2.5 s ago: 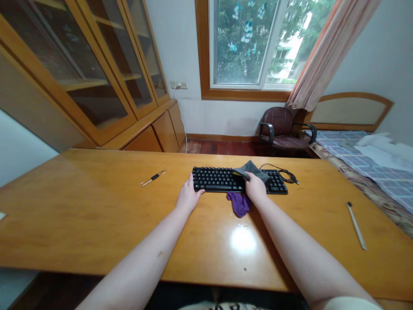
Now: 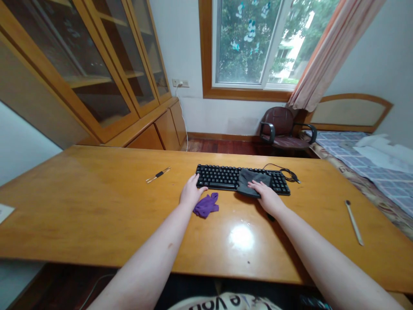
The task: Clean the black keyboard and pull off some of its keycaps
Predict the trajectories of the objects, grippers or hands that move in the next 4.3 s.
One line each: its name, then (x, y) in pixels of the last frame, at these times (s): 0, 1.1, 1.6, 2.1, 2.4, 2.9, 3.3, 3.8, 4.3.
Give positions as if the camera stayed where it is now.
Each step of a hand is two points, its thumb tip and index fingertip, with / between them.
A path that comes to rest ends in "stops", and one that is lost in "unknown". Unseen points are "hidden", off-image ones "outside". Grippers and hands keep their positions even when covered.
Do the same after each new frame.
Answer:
black keyboard: (240, 180) (239, 171) stops
dark gray cleaning cloth: (252, 183) (283, 176) (304, 202) (307, 204) (303, 201) stops
small purple cloth: (206, 205) (206, 205) (206, 205) (206, 205) (206, 205) (215, 210) (226, 200) (225, 193) (235, 193)
left hand: (206, 187)/(199, 174) (207, 187)/(200, 174) (205, 185)/(199, 173) (204, 184)/(197, 173) (198, 182)/(198, 182) (217, 195)/(216, 198) (225, 188)/(224, 188) (222, 182)/(219, 183) (235, 204)/(234, 188)
right hand: (261, 196)/(248, 187) (289, 180)/(289, 175) (313, 202)/(314, 198) (280, 199)/(286, 189) (278, 194)/(287, 185) (233, 201)/(231, 202) (230, 201)/(229, 191) (236, 191)/(234, 187) (240, 190)/(242, 191)

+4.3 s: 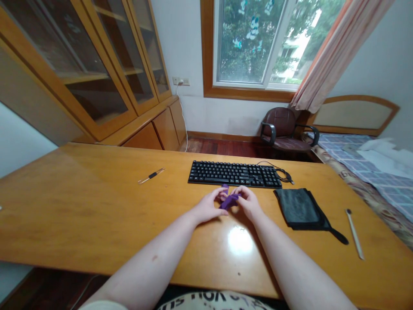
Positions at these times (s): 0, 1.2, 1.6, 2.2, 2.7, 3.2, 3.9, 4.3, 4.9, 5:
left hand: (227, 211)/(227, 192) (222, 195)/(224, 195) (221, 192)/(223, 193) (223, 198)/(221, 184) (216, 190)/(218, 187) (218, 197)/(218, 194) (214, 200)/(216, 197) (221, 207)/(227, 208) (222, 208)/(222, 195) (221, 207)/(222, 198)
right hand: (233, 196)/(236, 196) (242, 187)/(243, 176) (232, 196)/(233, 182) (235, 193)/(236, 183) (236, 190)/(235, 186) (235, 192)/(234, 194) (231, 199)/(231, 192) (232, 200)/(229, 197) (233, 195)/(232, 196) (234, 194)/(232, 195)

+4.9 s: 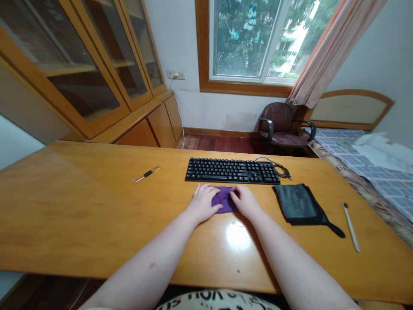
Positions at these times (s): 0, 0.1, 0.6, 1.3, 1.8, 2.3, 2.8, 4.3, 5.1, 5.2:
left hand: (221, 205)/(220, 192) (220, 204)/(221, 196) (213, 195)/(215, 189) (215, 197)/(219, 191) (215, 197)/(217, 191) (223, 207)/(222, 202) (212, 194)/(213, 191) (223, 200)/(225, 199) (221, 196)/(219, 183) (220, 196)/(218, 181)
right hand: (231, 192)/(230, 194) (232, 191)/(231, 192) (230, 194)/(230, 189) (228, 199)/(228, 194) (229, 204)/(228, 204) (232, 192)/(233, 189) (235, 193)/(233, 191) (235, 194)/(238, 190) (234, 193)/(236, 181) (231, 196)/(231, 185)

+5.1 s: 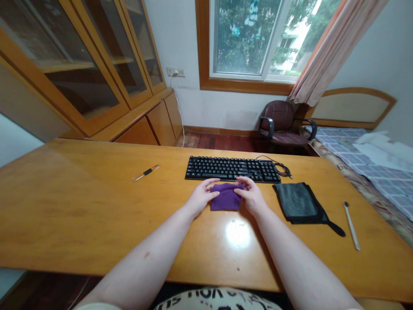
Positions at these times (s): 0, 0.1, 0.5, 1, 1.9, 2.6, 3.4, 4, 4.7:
small purple cloth: (226, 197) (224, 195) (232, 205) (226, 201) (224, 196) (226, 193) (221, 194) (226, 194) (222, 193)
left hand: (221, 194)/(219, 181) (220, 194)/(219, 179) (222, 195)/(226, 187) (223, 194)/(225, 194) (219, 191)/(219, 185) (213, 192)/(216, 192) (218, 192)/(219, 184) (222, 195)/(221, 181) (221, 192)/(220, 189)
right hand: (234, 191)/(236, 179) (231, 194)/(231, 184) (240, 193)/(241, 192) (233, 193)/(234, 189) (232, 193)/(226, 187) (236, 191)/(235, 189) (231, 194)/(231, 190) (229, 197)/(228, 185) (227, 195)/(227, 184)

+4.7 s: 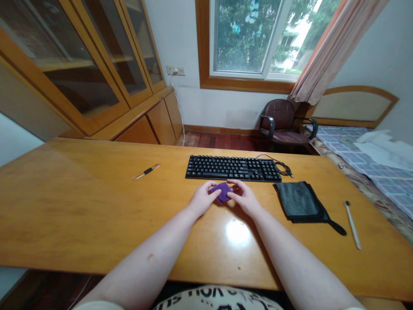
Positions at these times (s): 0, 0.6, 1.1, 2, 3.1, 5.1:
dark gray cleaning cloth: (300, 201) (300, 201) (300, 201) (300, 201) (293, 207) (194, 164)
small purple cloth: (222, 192) (224, 193) (225, 193) (294, 198) (197, 162) (197, 162)
left hand: (221, 191)/(220, 188) (224, 198)/(224, 194) (222, 194)/(223, 190) (219, 191)/(220, 189) (218, 191)/(220, 189) (193, 179)/(189, 173)
right hand: (228, 194)/(228, 183) (225, 198)/(226, 190) (225, 197)/(228, 191) (299, 190)/(302, 192) (299, 202)/(299, 196) (313, 197)/(320, 194)

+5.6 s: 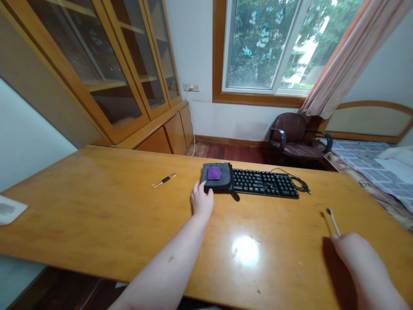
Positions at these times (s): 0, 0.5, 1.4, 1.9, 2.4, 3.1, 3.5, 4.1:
white toothbrush: (280, 197) (224, 174) (228, 177) stops
black wire keycap puller: (166, 179) (166, 179) (166, 179) (176, 176) (225, 165) (227, 171) (228, 175) (228, 175)
left hand: (209, 189)/(206, 182) (211, 191)/(207, 182) (194, 180)/(192, 173) (180, 180)/(180, 176) (226, 169)/(228, 168) (233, 177)/(232, 175) (217, 183)/(215, 175) (211, 184)/(203, 177)

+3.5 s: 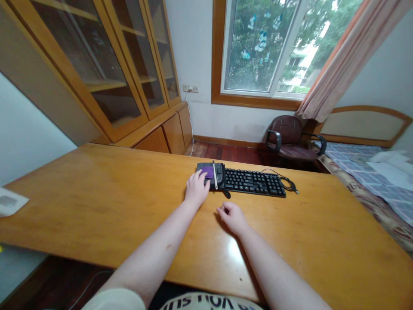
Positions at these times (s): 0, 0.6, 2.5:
black keyboard: (241, 180) (240, 181) (312, 201)
left hand: (209, 181)/(207, 174) (203, 182)/(196, 175) unknown
right hand: (218, 209)/(223, 216) (253, 178)/(257, 172) (307, 201)/(309, 192)

